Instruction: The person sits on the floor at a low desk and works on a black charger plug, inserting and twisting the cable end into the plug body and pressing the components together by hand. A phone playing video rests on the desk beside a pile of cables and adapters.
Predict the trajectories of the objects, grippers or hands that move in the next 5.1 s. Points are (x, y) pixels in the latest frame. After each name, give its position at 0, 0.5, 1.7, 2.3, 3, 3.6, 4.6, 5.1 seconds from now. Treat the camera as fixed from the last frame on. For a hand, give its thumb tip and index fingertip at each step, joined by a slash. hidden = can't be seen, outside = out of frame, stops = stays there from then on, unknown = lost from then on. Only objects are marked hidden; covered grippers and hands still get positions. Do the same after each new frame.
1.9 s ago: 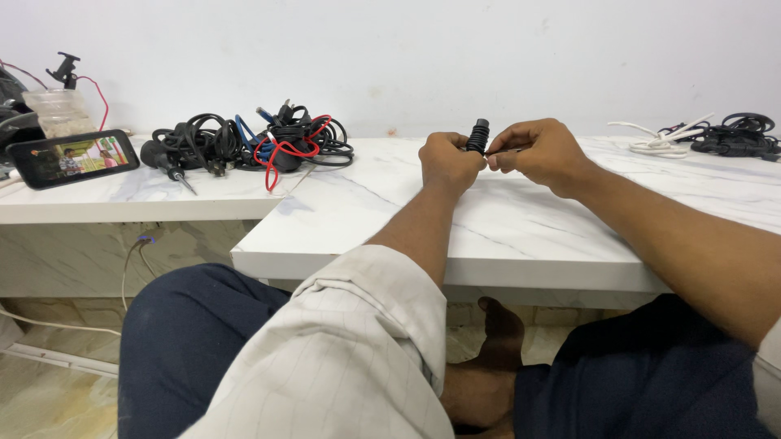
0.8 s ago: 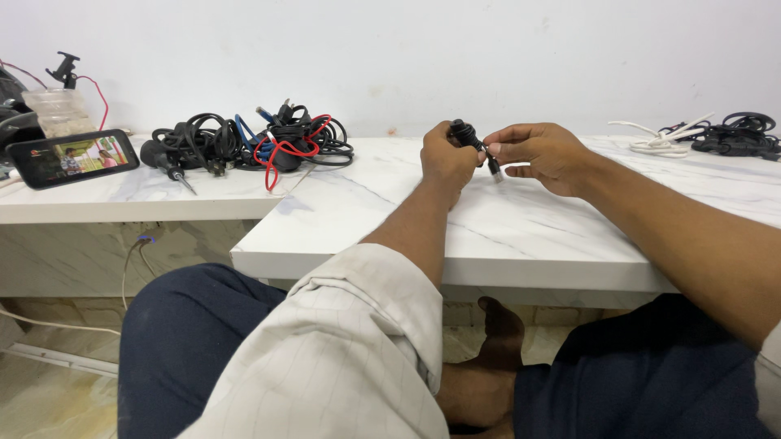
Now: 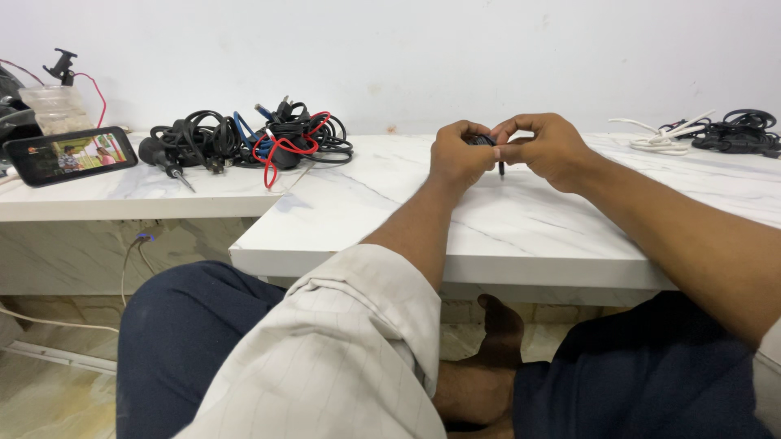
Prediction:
black charger with wrapped cable: (481, 141) (481, 158) (486, 145) (480, 141) (480, 151) stops
left hand: (496, 152)/(490, 139) (479, 140)/(489, 153) (493, 149)/(486, 140) (483, 139)/(477, 139) (490, 159)/(481, 154) (491, 160)/(485, 158) (485, 150)/(482, 152) (491, 158)/(478, 157)
right hand: (498, 154)/(502, 147) (495, 159)/(504, 155) (511, 138)/(507, 128) (523, 136)/(508, 131) (496, 152)/(497, 148) (492, 148)/(501, 143) (496, 156)/(493, 146) (502, 154)/(499, 148)

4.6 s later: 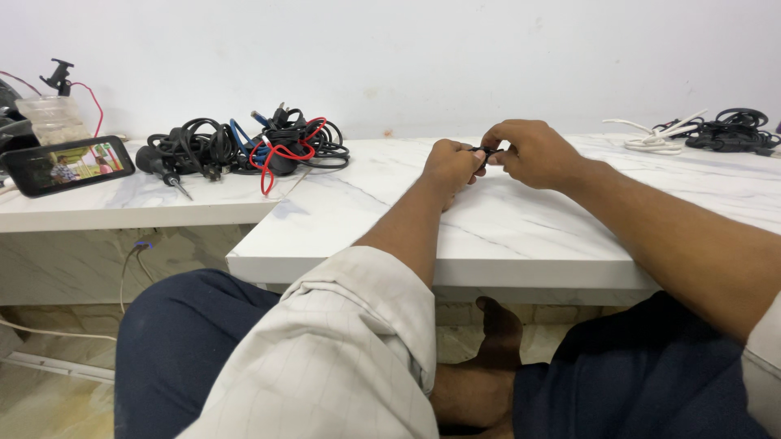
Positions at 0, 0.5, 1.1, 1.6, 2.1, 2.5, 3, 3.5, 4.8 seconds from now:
right hand: (492, 159)/(488, 149) (497, 157)/(494, 151) (496, 154)/(491, 140) (490, 154)/(487, 151) (509, 156)/(479, 146) (489, 161)/(476, 141) (495, 152)/(487, 149) (492, 181)/(491, 161) (507, 163)/(496, 163)

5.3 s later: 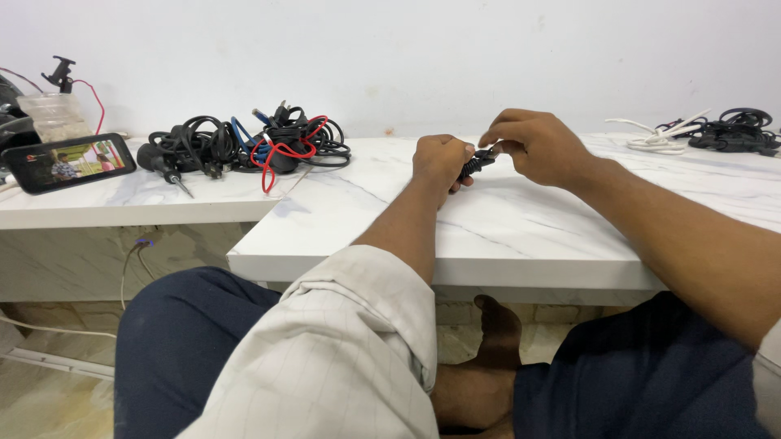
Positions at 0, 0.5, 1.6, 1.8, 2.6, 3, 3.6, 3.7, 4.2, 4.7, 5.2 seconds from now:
black charger with wrapped cable: (475, 163) (479, 169) (484, 147) (479, 141) (474, 155) (473, 159) (472, 161) (473, 161) (472, 156) (469, 157) (474, 152)
left hand: (467, 148)/(471, 155) (487, 150)/(483, 158) (490, 147)/(484, 144) (480, 134)/(482, 135) (470, 140)/(475, 147) (478, 139)/(474, 157) (472, 140)/(478, 153) (476, 136)/(479, 154) (484, 128)/(480, 150) (485, 126)/(474, 143) (481, 137)/(470, 144)
right hand: (509, 147)/(487, 147) (503, 151)/(492, 153) (505, 143)/(499, 127) (504, 143)/(494, 130) (492, 154)/(479, 159) (483, 156)/(486, 174) (478, 150)/(496, 179) (478, 150)/(500, 181) (480, 144)/(490, 178) (477, 150)/(484, 179) (484, 168)/(482, 172)

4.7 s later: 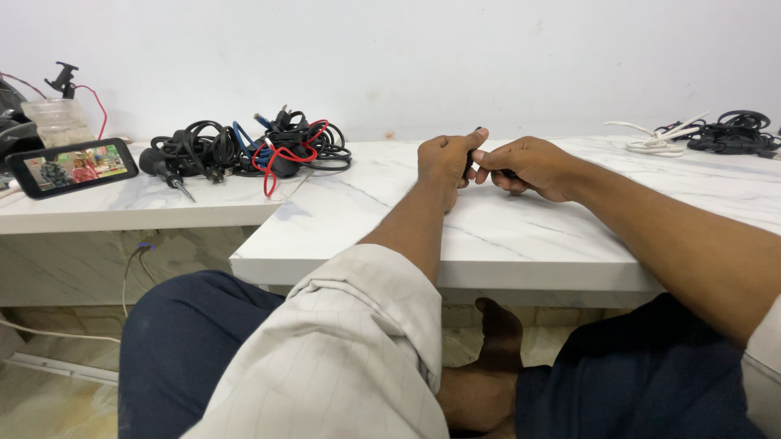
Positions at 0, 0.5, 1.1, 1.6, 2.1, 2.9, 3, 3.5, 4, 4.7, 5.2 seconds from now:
black charger with wrapped cable: (469, 162) (473, 157) (479, 167) (485, 172) (483, 171) (491, 171) (490, 171) (493, 168) (486, 169) (494, 162) (497, 161)
left hand: (485, 131)/(473, 148) (481, 143)/(469, 149) (475, 142)/(473, 152) (487, 144)/(486, 154) (484, 146)/(480, 154) (492, 148)/(483, 157) (493, 150)/(479, 158) (487, 163)/(487, 157) (490, 150)/(478, 155) (488, 154)/(478, 162) (483, 155)/(482, 161)
right hand: (476, 155)/(483, 184) (483, 173)/(481, 177) (499, 138)/(485, 141) (495, 138)/(482, 145) (495, 143)/(486, 150) (500, 154)/(491, 158) (498, 150)/(493, 157) (498, 148)/(492, 158) (493, 148)/(485, 156) (496, 147)/(491, 153) (499, 153)/(489, 155)

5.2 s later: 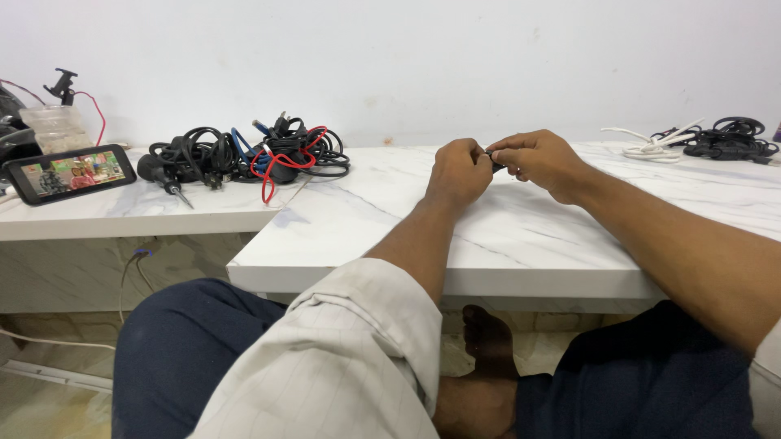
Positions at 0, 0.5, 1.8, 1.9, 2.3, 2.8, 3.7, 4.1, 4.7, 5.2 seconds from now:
left hand: (481, 159)/(481, 165) (478, 148)/(477, 158) (482, 151)/(478, 154) (480, 148)/(476, 153) (483, 152)/(477, 154) (473, 156)/(472, 148) (480, 158)/(478, 163) (480, 163)/(476, 167) (470, 156)/(469, 161) (479, 157)/(473, 158)
right hand: (497, 157)/(487, 159) (493, 145)/(487, 156) (495, 152)/(489, 150) (501, 156)/(491, 147) (500, 156)/(484, 148) (489, 162)/(483, 163) (486, 163)/(484, 163) (485, 178)/(485, 168) (485, 180)/(476, 164) (484, 159)/(486, 156)

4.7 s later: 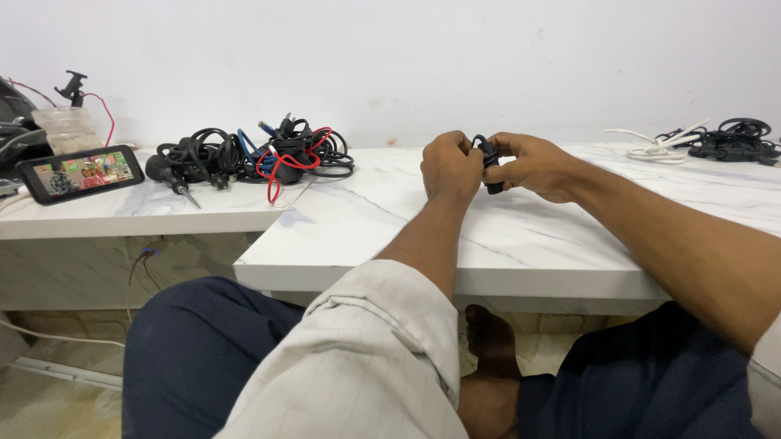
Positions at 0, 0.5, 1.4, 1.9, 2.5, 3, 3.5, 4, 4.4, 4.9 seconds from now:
black charger with wrapped cable: (492, 167) (494, 174) (493, 172) (501, 172) (501, 175) (507, 178) (511, 176) (502, 172) (494, 175) (489, 183)
left hand: (472, 156)/(471, 160) (481, 156)/(475, 157) (476, 155)/(478, 152) (486, 156)/(489, 152) (477, 159)/(473, 156) (485, 164)/(484, 158) (489, 162)/(485, 157) (486, 147)/(488, 149) (476, 154)/(479, 147) (472, 160)/(475, 154)
right hand: (487, 179)/(478, 164) (486, 159)/(488, 156) (492, 158)/(486, 146) (509, 151)/(495, 150) (508, 152)/(495, 150) (509, 157)/(495, 157) (515, 157)/(501, 154) (509, 152)/(496, 145) (496, 167)/(486, 153) (486, 174)/(487, 171)

